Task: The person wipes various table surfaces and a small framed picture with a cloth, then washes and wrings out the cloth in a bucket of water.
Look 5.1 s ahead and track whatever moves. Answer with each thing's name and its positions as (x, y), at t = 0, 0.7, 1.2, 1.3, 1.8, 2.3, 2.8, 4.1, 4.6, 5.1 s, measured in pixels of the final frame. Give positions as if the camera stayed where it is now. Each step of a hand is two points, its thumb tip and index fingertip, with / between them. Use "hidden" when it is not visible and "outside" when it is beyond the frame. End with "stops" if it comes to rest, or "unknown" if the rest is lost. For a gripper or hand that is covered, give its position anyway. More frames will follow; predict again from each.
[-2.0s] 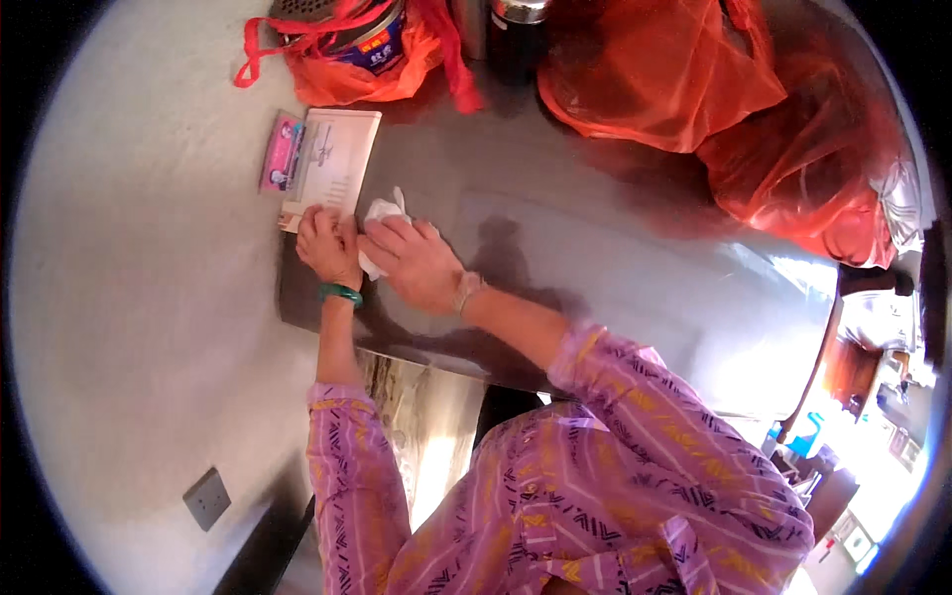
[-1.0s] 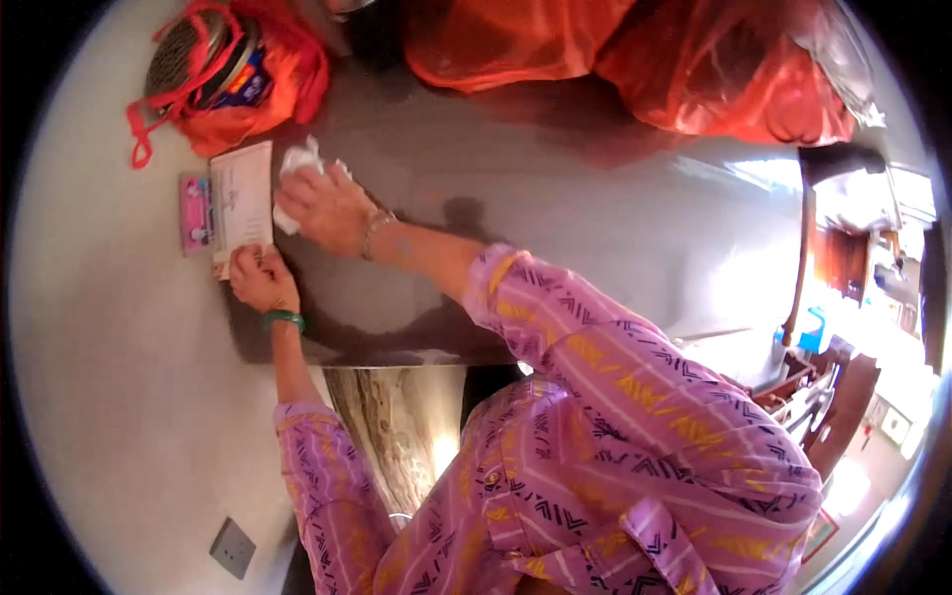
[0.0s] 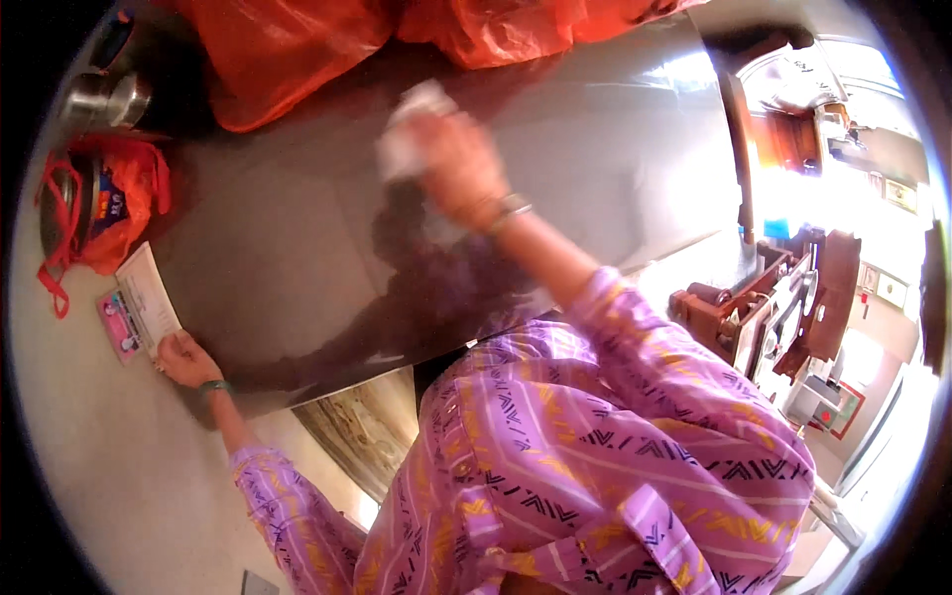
white cleaning cloth: (412, 128) (483, 176) (501, 159) (393, 242) (681, 196) (544, 189) (296, 127) (190, 393) (508, 140) (479, 279)
left hand: (178, 331)/(171, 335) (177, 323)/(169, 326) (175, 315)/(169, 318) (175, 312)/(168, 316) (175, 308)/(169, 312) (173, 314)/(168, 316) (185, 322)/(177, 326) (340, 451)/(336, 445) (310, 404)/(315, 393) (463, 276)/(463, 265)
right hand: (435, 160)/(411, 128) (503, 200)/(503, 155) (482, 201)/(483, 173) (389, 283)/(374, 259) (670, 204)/(678, 186) (545, 230)/(541, 198) (310, 153)/(288, 130) (208, 394)/(194, 399) (514, 160)/(506, 127) (481, 321)/(463, 302)

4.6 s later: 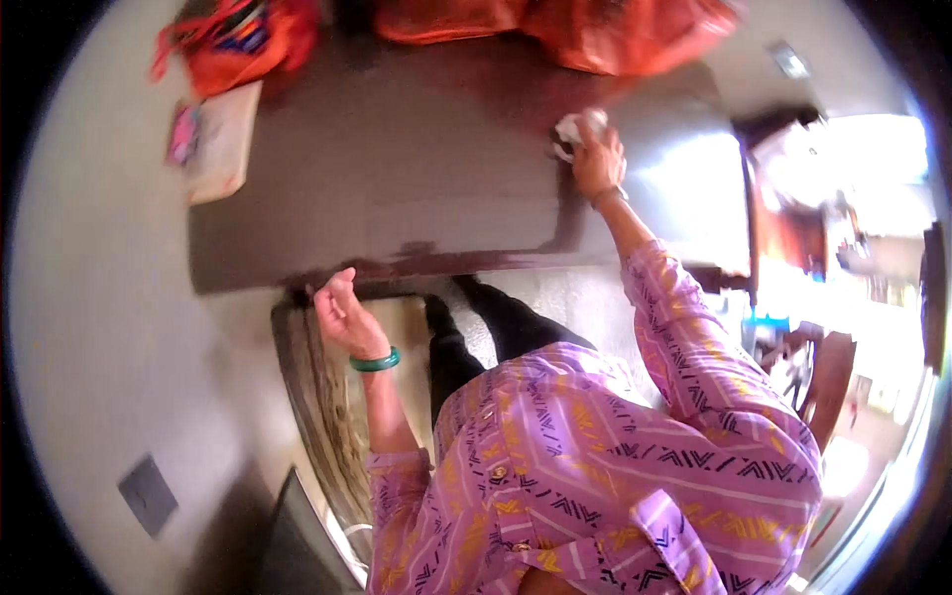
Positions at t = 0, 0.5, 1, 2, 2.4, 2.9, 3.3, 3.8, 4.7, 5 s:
white cleaning cloth: (579, 132) (540, 219) (723, 221) (702, 192) (708, 163) (687, 106) (686, 162) (670, 56) (677, 55) (715, 104)
left hand: (338, 282)/(345, 278) (539, 191)/(539, 187) (663, 176)/(657, 168) (666, 162)/(660, 145) (673, 163)/(660, 142) (684, 171)/(670, 148) (687, 171)/(670, 148) (686, 181)/(669, 152) (675, 177)/(660, 153) (670, 177)/(661, 152)
right hand: (580, 149)/(580, 122) (531, 261)/(523, 231) (715, 232)/(720, 218) (695, 212)/(702, 191) (696, 176)/(705, 160) (683, 118)/(688, 100) (675, 188)/(678, 161) (666, 65)/(668, 51) (679, 65)/(679, 52) (712, 114)/(715, 103)

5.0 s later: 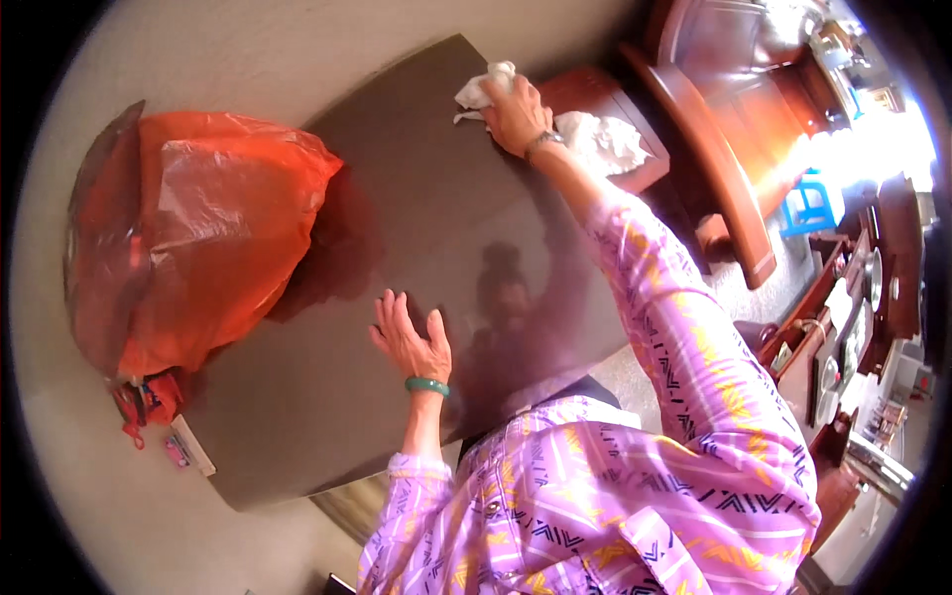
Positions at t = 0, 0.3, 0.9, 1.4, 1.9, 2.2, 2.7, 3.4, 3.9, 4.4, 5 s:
white cleaning cloth: (485, 91) (569, 189) (585, 265) (537, 182) (527, 252) (545, 335) (487, 128) (563, 336) (621, 394) (645, 470) (719, 455)
left hand: (437, 312)/(403, 293) (439, 298)/(408, 282) (441, 294)/(407, 279) (433, 298)/(400, 284) (434, 297)/(403, 283) (432, 301)/(403, 287) (429, 304)/(399, 290) (431, 288)/(397, 271) (417, 269)/(381, 255) (660, 347)/(664, 331) (731, 395)/(725, 380)
right hand: (490, 110)/(485, 88) (570, 216)/(573, 183) (577, 292)/(583, 257) (545, 162)/(527, 163) (514, 255)/(517, 237) (543, 335)/(537, 315) (483, 123)/(487, 102) (560, 339)/(574, 332) (644, 380)/(633, 381) (661, 469)/(654, 463) (734, 450)/(726, 444)

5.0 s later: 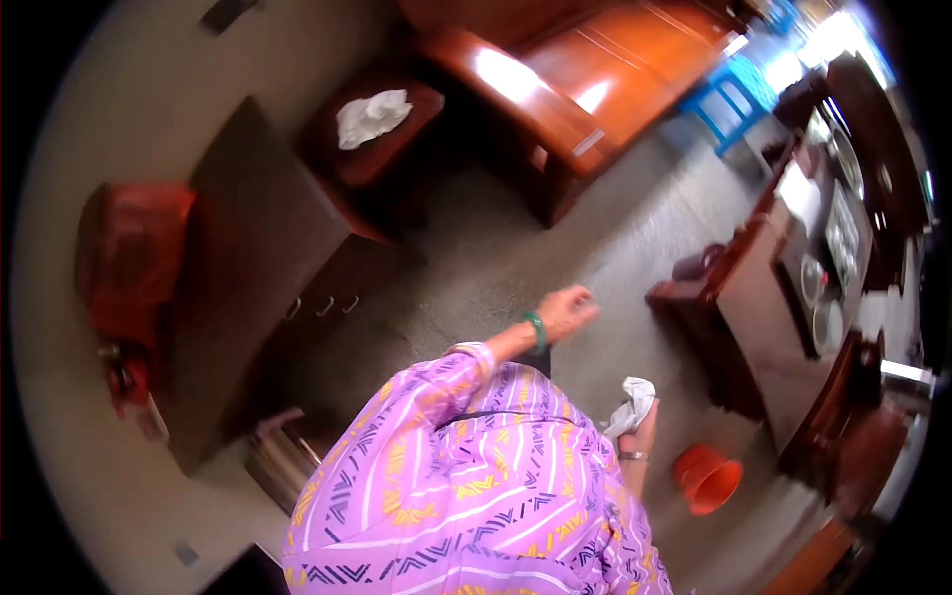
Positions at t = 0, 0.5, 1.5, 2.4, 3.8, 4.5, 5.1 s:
white cleaning cloth: (631, 406) (577, 317) (308, 241) (522, 307) (689, 410) (706, 476) (734, 494)
left hand: (594, 311)/(587, 297) (577, 295)/(582, 291) (295, 248)/(282, 239) (514, 300)/(517, 285) (728, 394)/(723, 397) (747, 472)/(739, 469) (766, 491)/(761, 491)
right hand: (655, 397)/(637, 390) (596, 292)/(596, 269) (580, 351)/(585, 350) (572, 409)/(570, 410) (722, 444)/(718, 443) (728, 503)/(729, 498) (748, 518)/(747, 514)

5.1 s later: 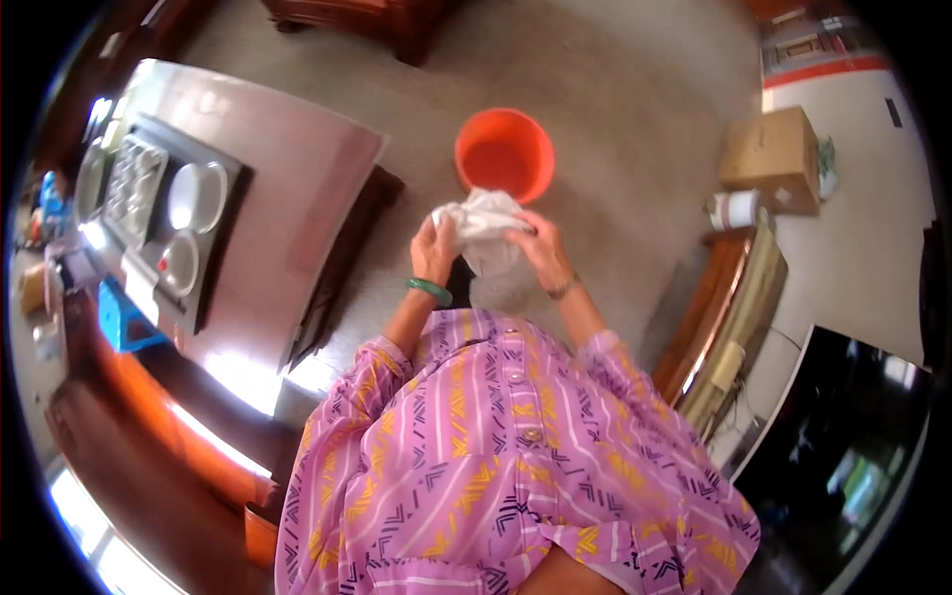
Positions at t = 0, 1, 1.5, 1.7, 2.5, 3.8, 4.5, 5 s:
white cleaning cloth: (485, 229) (521, 160) (513, 171) (514, 179) (519, 177) (509, 170) stops
left hand: (448, 217)/(456, 211) (484, 189)/(484, 202) (492, 165)/(493, 180) (490, 167)/(495, 182) (510, 180)/(515, 187) (501, 176)/(505, 181) stops
right hand: (507, 234)/(507, 217) (538, 195)/(542, 191) (521, 181)/(521, 160) (517, 191)/(518, 184) (519, 179)/(520, 181) (512, 172)/(519, 178) (519, 172)/(520, 173) (514, 179)/(518, 180)

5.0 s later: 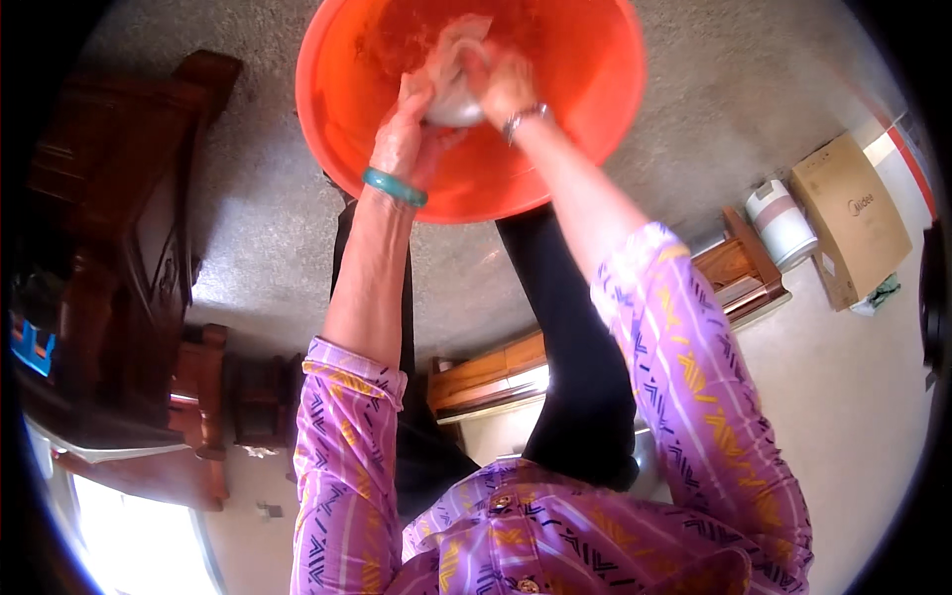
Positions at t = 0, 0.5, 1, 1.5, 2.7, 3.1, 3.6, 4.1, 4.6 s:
white cleaning cloth: (455, 77) (437, 165) (449, 138) (468, 98) (460, 141) (447, 109) (442, 156) (461, 128) (447, 181)
left hand: (420, 84)/(437, 69) (431, 107)/(451, 107) (416, 122)/(457, 115) (486, 144)/(457, 118) (424, 130)/(510, 132) (474, 136)/(452, 122) (413, 146)/(493, 134) (508, 148)/(483, 134) (433, 147)/(521, 178)
right hand: (466, 63)/(475, 58) (452, 231)/(449, 205) (466, 78)/(442, 80) (436, 65)/(449, 38) (469, 38)/(432, 66) (409, 39)/(410, 44) (481, 51)/(436, 62) (427, 60)/(436, 55) (526, 38)/(391, 51)

